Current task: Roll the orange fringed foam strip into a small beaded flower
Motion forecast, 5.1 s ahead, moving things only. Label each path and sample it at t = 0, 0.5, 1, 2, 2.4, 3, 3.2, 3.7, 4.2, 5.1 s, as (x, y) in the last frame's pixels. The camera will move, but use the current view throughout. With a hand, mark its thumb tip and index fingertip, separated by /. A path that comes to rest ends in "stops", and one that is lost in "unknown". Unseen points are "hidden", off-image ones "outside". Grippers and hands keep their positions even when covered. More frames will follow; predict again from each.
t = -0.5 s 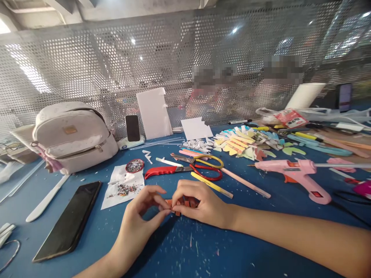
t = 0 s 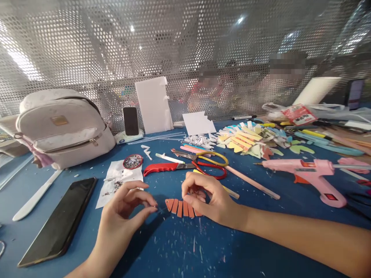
thin beading wire: (161, 206) (162, 207) (163, 205) (162, 205) (162, 205) (166, 214) (167, 215) (164, 210) stops
left hand: (154, 203)/(147, 188) (153, 203)/(146, 188) (157, 203)/(147, 188) (155, 203)/(147, 187) (155, 203)/(147, 187) (157, 209)/(151, 195) (159, 210)/(154, 196) (157, 206)/(151, 193) (156, 207)/(150, 192) (151, 207)/(147, 194)
right hand: (184, 195)/(186, 200) (186, 193)/(188, 198) (186, 192)/(186, 196) (185, 192)/(187, 196) (185, 192)/(187, 196) (183, 203)/(184, 205) (182, 204)/(183, 206) (187, 202)/(189, 204) (190, 199)/(191, 203) (189, 199)/(191, 202)

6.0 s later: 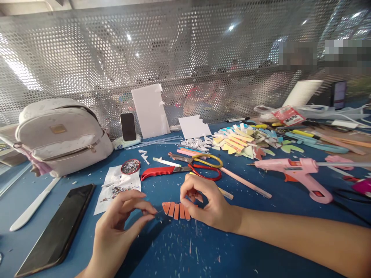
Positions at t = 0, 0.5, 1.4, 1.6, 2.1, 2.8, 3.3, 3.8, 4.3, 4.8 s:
thin beading wire: (160, 212) (160, 212) (159, 211) (159, 211) (161, 214) (170, 217) hidden hidden hidden hidden
left hand: (148, 211)/(143, 197) (148, 213)/(144, 198) (148, 210)/(142, 196) (148, 210)/(143, 196) (148, 213)/(144, 200) (167, 214)/(163, 199) (170, 217)/(163, 198) (164, 216)/(164, 199) (150, 212)/(158, 223) (141, 217)/(138, 225)
right hand: (184, 199)/(186, 203) (183, 199)/(186, 202) (184, 200)/(186, 204) (184, 200)/(186, 204) (180, 204)/(181, 206) (174, 217)/(173, 213) (175, 241)/(170, 219) (178, 206)/(180, 208) (179, 197)/(177, 201) (171, 205)/(173, 207)

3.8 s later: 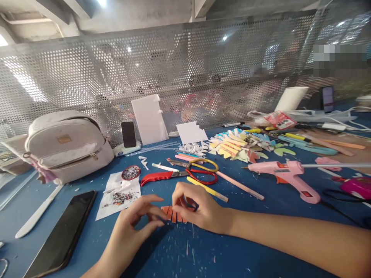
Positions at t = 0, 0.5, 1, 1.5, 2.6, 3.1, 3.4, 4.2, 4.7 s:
left hand: (161, 218)/(161, 202) (149, 215)/(156, 225) (140, 220)/(137, 228) (135, 207)/(127, 211) (135, 192)/(139, 191) (138, 203)/(138, 207) (141, 217)/(140, 220) (124, 191)/(128, 192) (117, 192)/(123, 189)
right hand: (174, 208)/(175, 210) (175, 200)/(174, 204) (168, 208)/(170, 210) (169, 199)/(171, 203) (171, 192)/(174, 195) stops

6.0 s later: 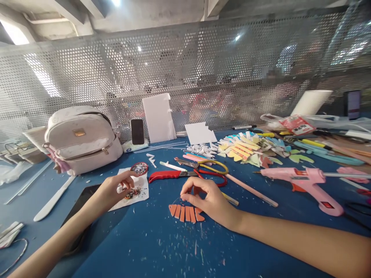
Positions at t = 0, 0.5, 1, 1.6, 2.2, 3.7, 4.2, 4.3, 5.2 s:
left hand: (129, 187)/(138, 179) (131, 187)/(139, 178) (132, 187)/(140, 178) (130, 185)/(134, 173) (145, 203)/(154, 187) (134, 187)/(141, 179) (135, 187)/(142, 180) (135, 187)/(142, 180) (146, 206)/(158, 195)

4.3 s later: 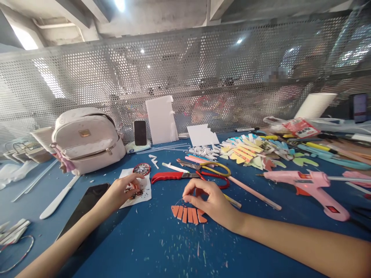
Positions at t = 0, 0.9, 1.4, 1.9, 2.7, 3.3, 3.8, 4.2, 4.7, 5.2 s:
left hand: (138, 188)/(145, 181) (149, 207)/(160, 196) (149, 206)/(160, 195) (149, 209)/(161, 195) (164, 217)/(167, 197) (167, 216)/(166, 197) stops

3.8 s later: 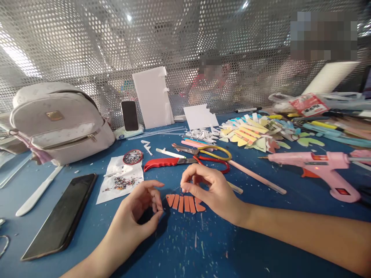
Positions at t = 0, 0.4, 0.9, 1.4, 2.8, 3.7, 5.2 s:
thin beading wire: (177, 190) (178, 190) (177, 190) (177, 190) (165, 209) (168, 213) (166, 202)
left hand: (162, 210)/(163, 187) (163, 207)/(162, 186) (164, 209)/(162, 188) (164, 209)/(162, 188) (151, 205)/(151, 190) (158, 211)/(163, 198) (152, 219)/(150, 198)
right hand: (180, 183)/(184, 187) (182, 181)/(185, 186) (182, 184)/(184, 188) (181, 184)/(183, 188) (180, 192)/(179, 195) (172, 210)/(170, 208) (174, 213)/(181, 219)

